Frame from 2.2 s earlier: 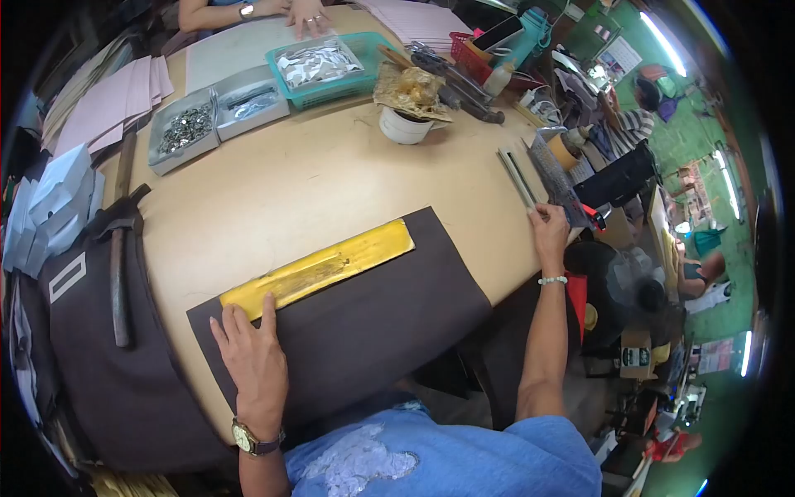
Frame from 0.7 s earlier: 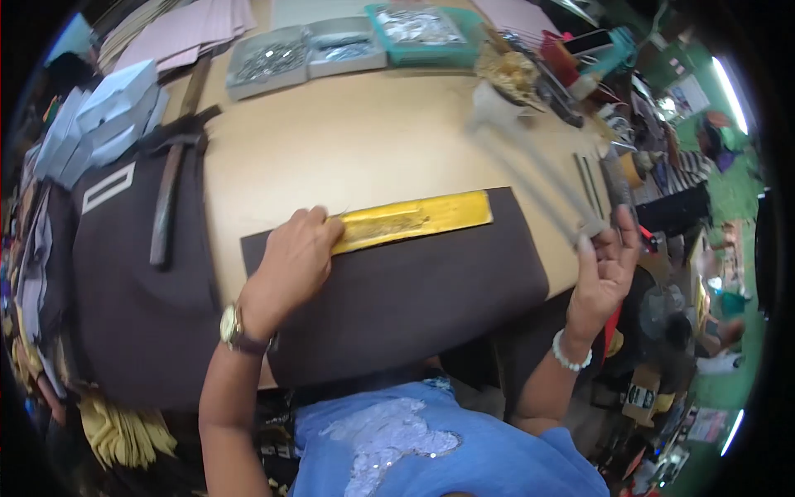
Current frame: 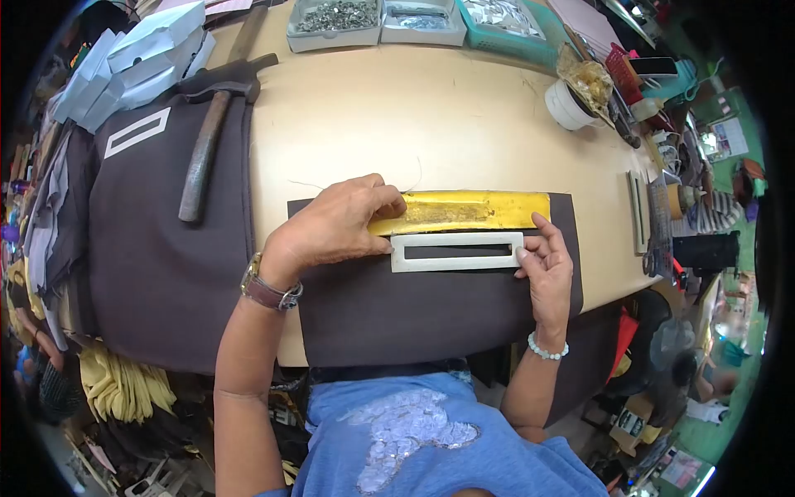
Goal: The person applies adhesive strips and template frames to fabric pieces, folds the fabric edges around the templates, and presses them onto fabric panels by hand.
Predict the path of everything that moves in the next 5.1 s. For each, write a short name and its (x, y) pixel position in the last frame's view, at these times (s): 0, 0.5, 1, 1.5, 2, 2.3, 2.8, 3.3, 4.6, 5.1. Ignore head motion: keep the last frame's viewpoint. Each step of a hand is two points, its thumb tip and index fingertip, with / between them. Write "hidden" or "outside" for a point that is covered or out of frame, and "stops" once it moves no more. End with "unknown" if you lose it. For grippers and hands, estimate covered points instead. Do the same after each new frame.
white rectangular template frame: (457, 251) (453, 251) (452, 249) (454, 245) (453, 245) (454, 244) (454, 244) (454, 244) (106, 450) (98, 232)
dark brown fabric panel: (435, 283) (435, 283) (435, 283) (435, 283) (435, 283) (435, 283) (435, 283) (439, 278) (156, 408) (172, 302)
left hand: (384, 247)/(393, 210) (386, 245)/(395, 210) (386, 245)/(395, 210) (384, 270)/(402, 256) (367, 278)/(402, 252) (367, 281)/(400, 254) (377, 294)/(396, 251) (369, 300)/(374, 267) unknown
right hand: (521, 248)/(531, 216) (519, 249)/(537, 222) (521, 242)/(536, 220) (519, 247)/(518, 239) (503, 265)/(512, 223) (536, 248)/(549, 210) (496, 284)/(499, 243) (553, 249)/(562, 216) (187, 341)/(172, 352) (182, 251)/(176, 191)

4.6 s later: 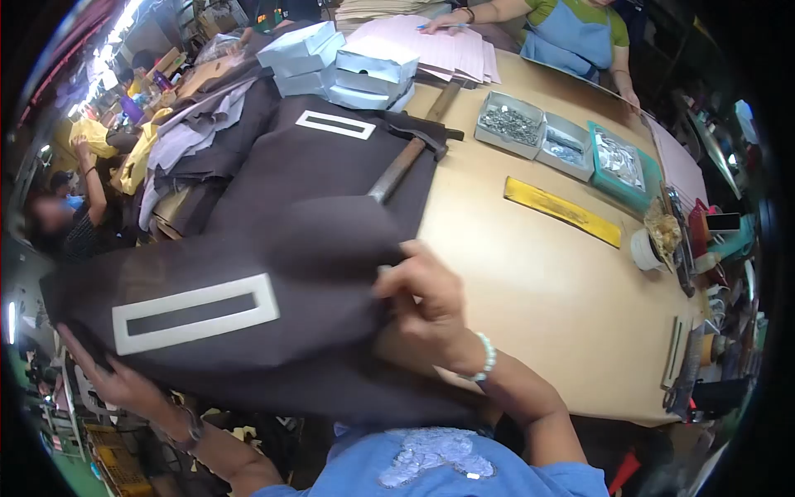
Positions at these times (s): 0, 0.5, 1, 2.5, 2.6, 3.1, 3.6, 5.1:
white rectangular template frame: (195, 314) (275, 172) (339, 125) stops
dark brown fabric panel: (255, 323) (299, 263) (332, 222) (323, 219) stops
claw hammer: (400, 165) (400, 165) hidden (448, 159) (416, 163) (396, 171) stops
left hand: (99, 337)/(61, 323) (224, 165)/(206, 151) (321, 120)/(304, 104) (384, 129)/(337, 113) (383, 127)/(337, 112) (362, 114)/(338, 110) (339, 119)/(349, 103) (510, 335)/(508, 307)
right hand: (385, 281)/(381, 279) (361, 231)/(382, 191) (399, 167)/(428, 143) (489, 134)/(502, 119) (453, 134)/(464, 117) (424, 178)/(458, 148) (581, 382)/(611, 371) (588, 337)/(607, 318)

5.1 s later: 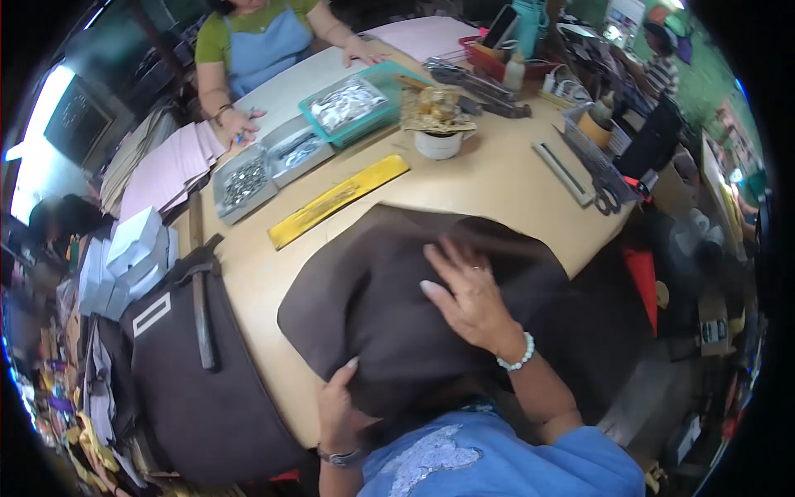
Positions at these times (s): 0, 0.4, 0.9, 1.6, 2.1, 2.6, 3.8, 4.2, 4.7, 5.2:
yellow guide strip: (339, 199) (339, 199) (339, 199) (339, 202) (382, 315) (386, 310) (377, 302) stops
dark brown fabric panel: (416, 304) (399, 316) (405, 328) (414, 346) stops
left hand: (354, 360)/(341, 336) (284, 385)/(235, 370) (428, 407)/(418, 353) (431, 396)/(425, 363) (432, 398)/(406, 360) (332, 372)/(310, 353) stops
right hand: (424, 290)/(433, 249) (455, 309)/(470, 268) (439, 315)/(455, 272) (329, 204)/(333, 191) (418, 274)/(419, 258) (467, 289)/(467, 270) (454, 289)/(456, 268) stops

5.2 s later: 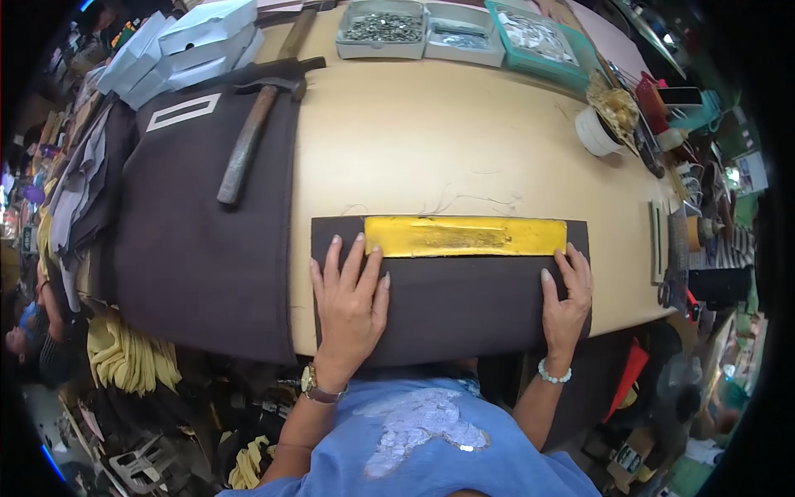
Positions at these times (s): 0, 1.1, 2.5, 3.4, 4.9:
white rectangular template frame: (658, 242) (658, 242) (658, 242) (655, 239) (510, 266)
left hand: (380, 281)/(376, 250) (380, 282)/(378, 252) (384, 272)/(406, 239) (391, 268)/(407, 239) (392, 244)/(403, 238)
right hand: (546, 275)/(559, 253) (543, 277)/(559, 254) (638, 264)/(639, 260) (655, 271)/(656, 271) (576, 276)/(573, 255)

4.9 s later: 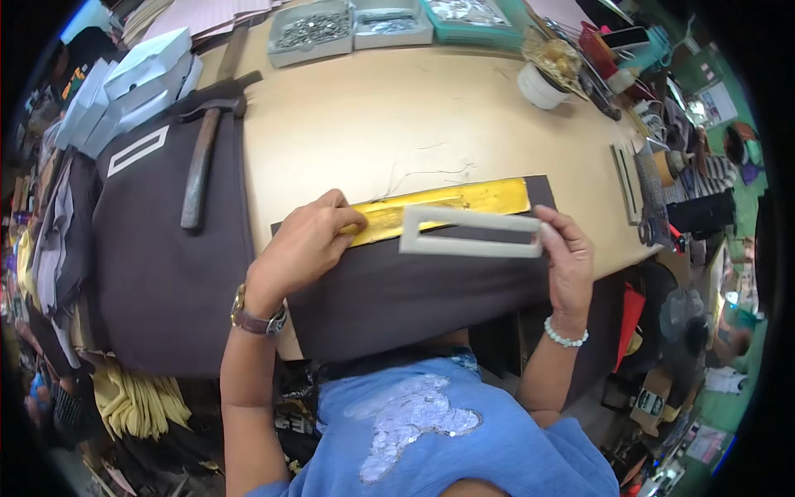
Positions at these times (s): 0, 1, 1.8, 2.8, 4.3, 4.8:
white rectangular template frame: (472, 232) (435, 248) (433, 247) (439, 247) (441, 261) (64, 307)
dark brown fabric panel: (420, 280) (420, 280) (420, 280) (420, 280) (438, 273) (147, 306)
left hand: (348, 234)/(358, 226) (368, 257)/(356, 225) (373, 265)/(378, 249) (354, 296)/(383, 265) (347, 309)/(319, 276) unknown
right hand: (542, 228)/(535, 208) (504, 235)/(517, 206) (496, 240)/(493, 230) (505, 249)/(506, 213) (557, 247)/(566, 238) (213, 179)/(205, 178)

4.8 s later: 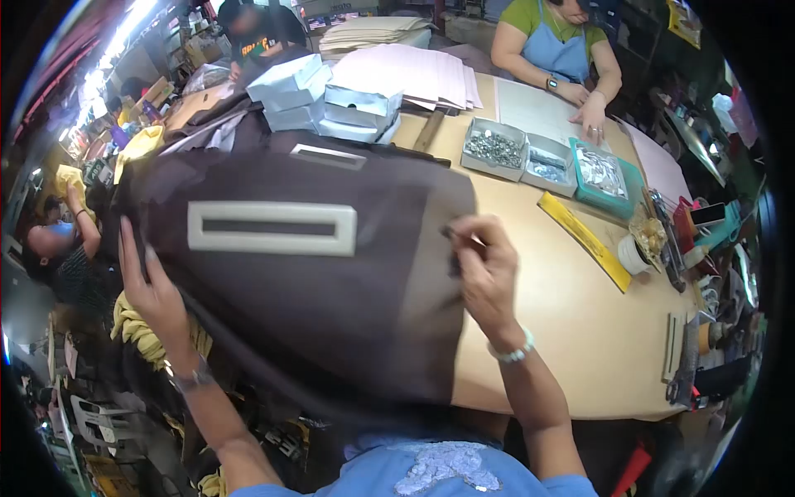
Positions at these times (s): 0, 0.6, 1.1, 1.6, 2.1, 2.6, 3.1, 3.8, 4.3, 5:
white rectangular template frame: (272, 229) (321, 164) (335, 162) stops
dark brown fabric panel: (304, 280) (321, 270) (320, 250) stops
dark brown fabric panel: hidden hidden hidden hidden hidden hidden hidden (577, 467) (571, 478) (567, 341)
claw hammer: hidden hidden hidden hidden (444, 175) (395, 201) (393, 194) stops
left hand: (146, 247)/(126, 217) (271, 162)/(255, 143) (330, 157)/(312, 143) (363, 156)/(336, 142) (368, 158)/(335, 143) (374, 163)/(336, 145) (357, 154)/(336, 143) (341, 153)/(335, 135) (447, 241)/(433, 199) (516, 339)/(514, 312)
right hand: (454, 238)/(454, 236) (403, 195)/(412, 178) (406, 187)/(415, 172) (443, 183)/(448, 167) (446, 183)/(450, 167) (425, 161)/(429, 146) (430, 207)/(448, 176) (603, 433)/(616, 433) (622, 464)/(616, 459) (581, 339)/(595, 317)

